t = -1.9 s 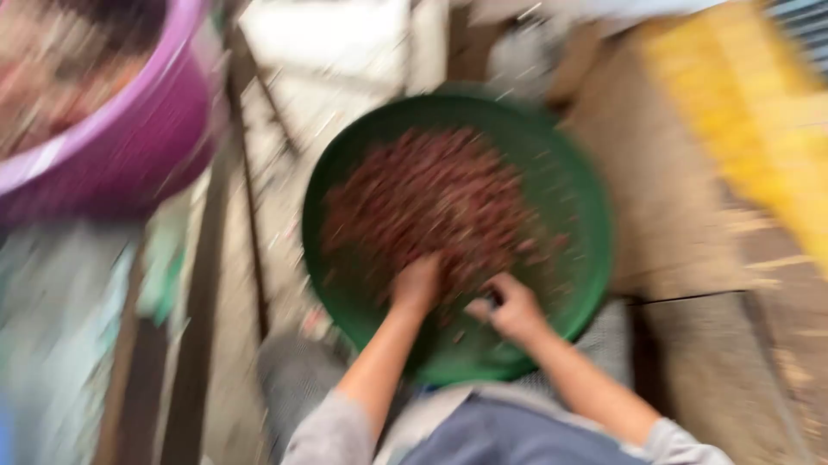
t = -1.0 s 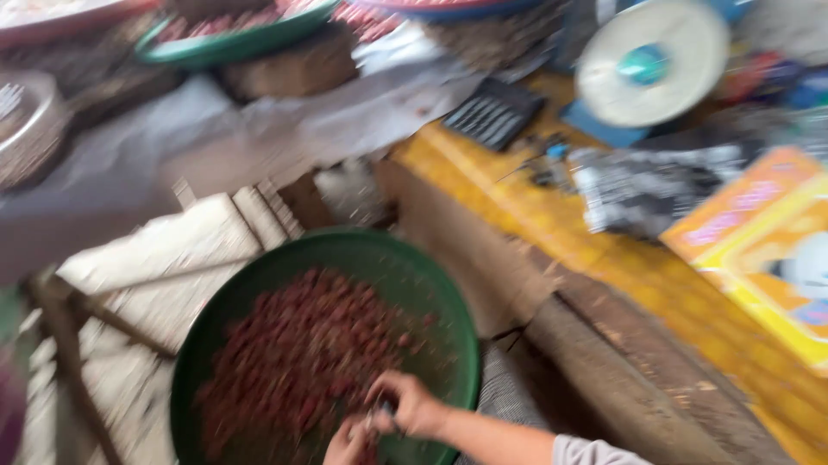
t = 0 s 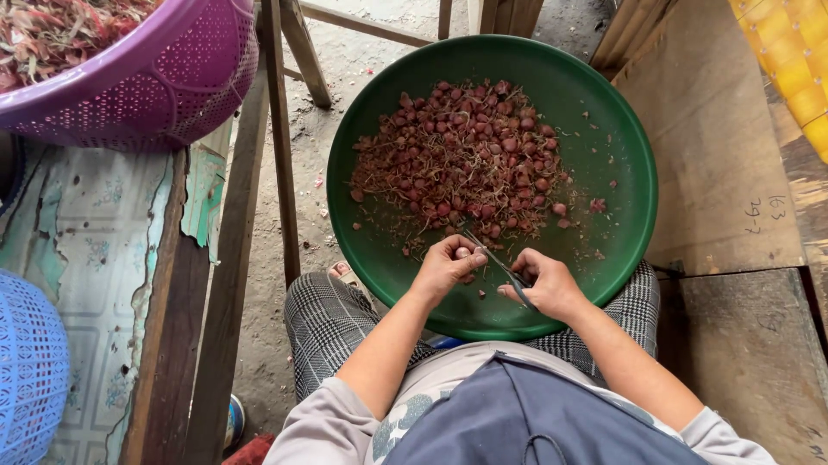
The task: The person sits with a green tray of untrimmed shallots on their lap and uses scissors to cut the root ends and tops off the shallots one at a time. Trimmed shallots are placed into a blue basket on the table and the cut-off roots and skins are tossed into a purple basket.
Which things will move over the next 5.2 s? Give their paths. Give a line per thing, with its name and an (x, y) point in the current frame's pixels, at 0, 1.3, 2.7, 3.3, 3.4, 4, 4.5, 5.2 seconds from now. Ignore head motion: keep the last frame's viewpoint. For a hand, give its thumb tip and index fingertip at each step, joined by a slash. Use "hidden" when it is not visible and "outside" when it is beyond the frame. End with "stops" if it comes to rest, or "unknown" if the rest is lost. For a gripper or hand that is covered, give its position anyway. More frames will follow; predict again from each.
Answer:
dark-handled scissors: (502, 267) (242, 309) (506, 281) (511, 298) (512, 296) (508, 300) (512, 296) (483, 312)
small red shallot: hidden hidden (467, 257) (480, 279) (481, 279) (480, 288) hidden hidden
left hand: (481, 256)/(475, 254) outside (466, 260)/(459, 255) (475, 281)/(479, 274) (476, 281)/(479, 275) (481, 292)/(483, 289) (449, 270)/(443, 263) (460, 284)/(450, 277)
right hand: (503, 291)/(515, 275) (253, 359)/(216, 304) (503, 308)/(511, 279) (508, 321)/(515, 299) (507, 321)/(515, 300) (504, 325)/(511, 311) (501, 316)/(508, 303) (470, 331)/(483, 313)

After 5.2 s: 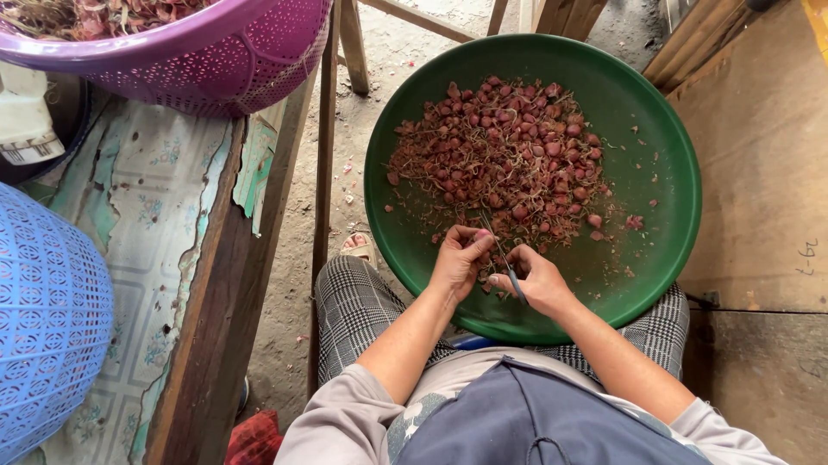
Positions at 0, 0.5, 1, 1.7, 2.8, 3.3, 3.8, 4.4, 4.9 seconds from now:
dark-handled scissors: (506, 264) (511, 260) (543, 247) (527, 253) (531, 247) (566, 214) (528, 228) (513, 239) (523, 219)
left hand: (486, 236)/(476, 230) (489, 237)/(478, 235) (492, 242)/(486, 231) (489, 226)/(484, 219) (498, 230)/(493, 240) (481, 213)/(482, 213) (465, 214)/(456, 209) (476, 217)/(482, 213) (499, 227)/(497, 224)
right hand: (492, 279)/(506, 266) (500, 276)/(513, 271) (528, 255)/(537, 246) (522, 276)/(534, 260) (538, 258)/(549, 238) (543, 234)/(556, 214) (518, 250)/(525, 230) (505, 261)/(517, 242) (506, 223)/(519, 199)

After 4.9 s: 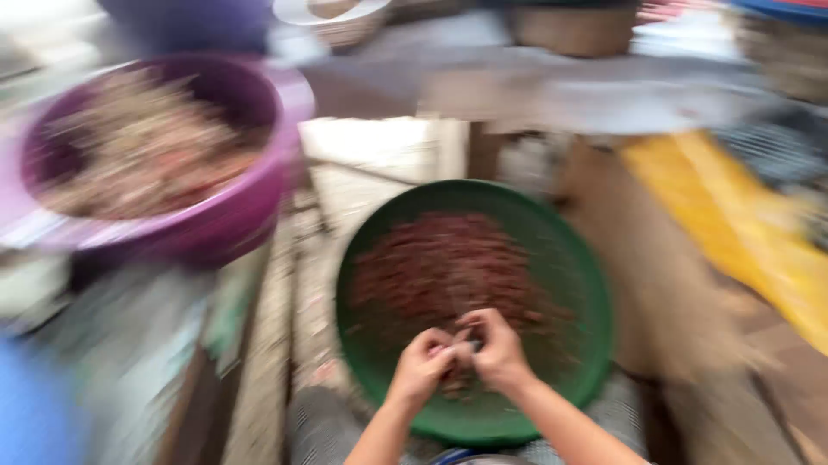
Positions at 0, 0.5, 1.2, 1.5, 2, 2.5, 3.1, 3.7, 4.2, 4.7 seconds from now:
dark-handled scissors: (472, 338) (303, 373) (624, 339) (614, 311) (423, 323) (498, 312) (481, 392) (501, 378) (478, 394) (493, 379)
round green tray: (474, 313) (474, 313) (479, 305) (471, 294) (451, 310) stops
left hand: (452, 348)/(451, 346) (53, 396)/(7, 393) (326, 334)/(318, 310) (400, 394)/(386, 384) (424, 427)/(408, 423) (412, 372)/(413, 363) (448, 365)/(441, 362) (448, 384)/(442, 375) (446, 374)/(446, 368) (448, 369)/(448, 367)
right hand: (459, 344)/(466, 321) (296, 396)/(280, 353) (602, 333)/(633, 323) (600, 307)/(618, 296) (431, 334)/(424, 308) (489, 327)/(501, 299) (481, 414)/(489, 392) (489, 393)/(500, 376) (478, 421)/(490, 395) (487, 398)/(501, 381)

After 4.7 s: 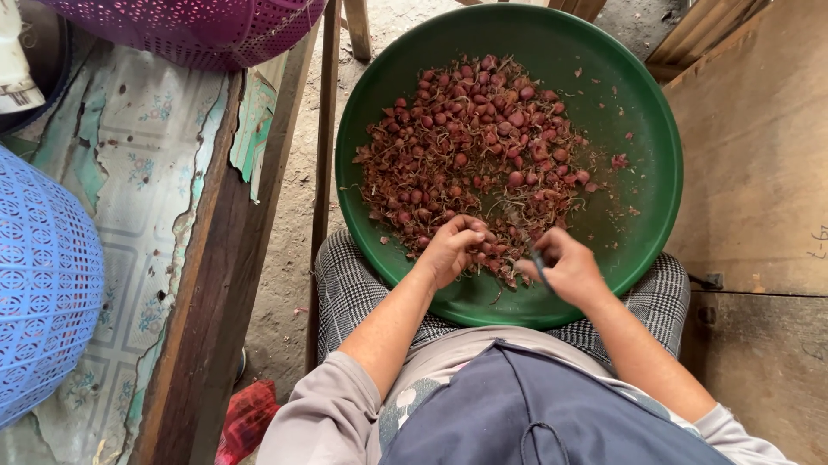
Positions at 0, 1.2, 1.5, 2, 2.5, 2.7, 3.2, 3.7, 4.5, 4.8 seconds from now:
dark-handled scissors: (532, 251) (557, 257) (550, 265) (543, 254) (530, 235) (509, 245) (530, 266) (552, 247) (543, 253) (537, 251)
left hand: (484, 233)/(485, 230) (482, 224)/(475, 221) (486, 240)/(487, 226) (495, 244)/(489, 240) (496, 240)/(498, 241) (489, 241)/(496, 240) (491, 237)/(494, 234) (480, 230)/(485, 226) (498, 211)/(502, 205) (500, 216)/(504, 208)
right hand: (520, 267)/(538, 254) (539, 270)/(553, 259) (533, 275)/(549, 260) (530, 275)/(545, 259) (519, 242)/(530, 222) (514, 249)/(518, 234) (517, 293)/(540, 260) (534, 266)/(550, 250) (532, 275)/(542, 258) (525, 276)/(539, 258)

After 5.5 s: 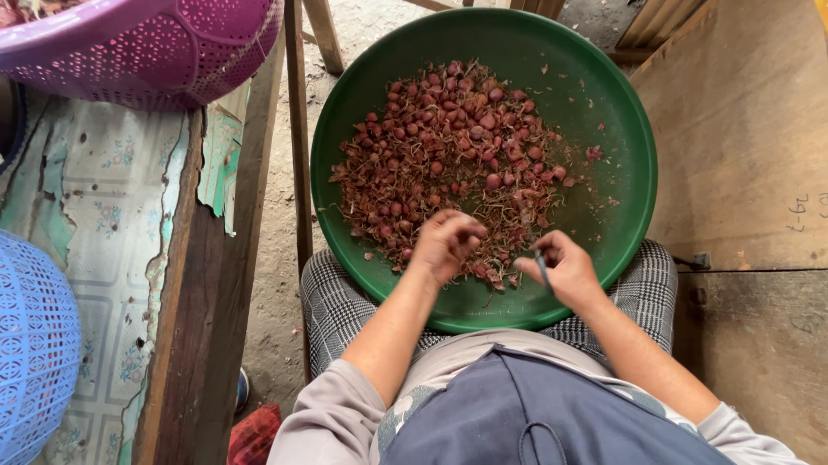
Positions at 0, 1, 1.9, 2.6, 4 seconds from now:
dark-handled scissors: (537, 254) (517, 264) (501, 198) (513, 253) (503, 227)
small red shallot: hidden hidden (476, 214) (480, 238) (492, 227)
left hand: (470, 222)/(467, 221) (484, 234)/(487, 237) (476, 221)/(482, 210) (479, 237)/(476, 233) (481, 231)/(488, 226)
right hand: (519, 266)/(533, 254) (508, 279)/(522, 266) (482, 215)/(491, 204) (508, 273)/(520, 259) (488, 238)/(504, 214)

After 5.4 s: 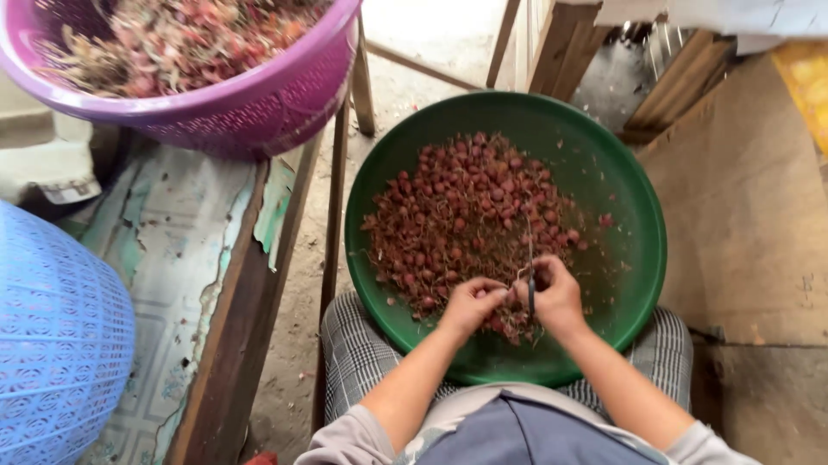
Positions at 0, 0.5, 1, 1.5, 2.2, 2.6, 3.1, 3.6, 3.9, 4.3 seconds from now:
dark-handled scissors: (530, 271) (527, 308) (531, 259) (541, 259) (546, 257) (539, 257) (501, 247) (490, 252) (485, 297) (492, 293)
small red shallot: hidden hidden hidden (508, 281) (508, 285) (503, 280) (476, 273) (469, 268) (460, 287) hidden
left hand: (504, 292)/(505, 289) (500, 287)/(500, 286) (484, 288)/(492, 283) (500, 288)/(501, 283) (499, 286)/(500, 288) (500, 283)/(499, 282) (477, 277)/(477, 274) (462, 270)/(463, 266) (460, 287)/(458, 283) (455, 290)/(456, 283)
right hand: (519, 282)/(531, 268) (522, 332)/(540, 305) (529, 271)/(537, 250) (517, 283)/(527, 262) (520, 282)/(528, 262) (512, 279)/(523, 265) (487, 270)/(491, 248) (478, 276)/(490, 247) (489, 325)/(497, 298) (481, 316)/(489, 295)

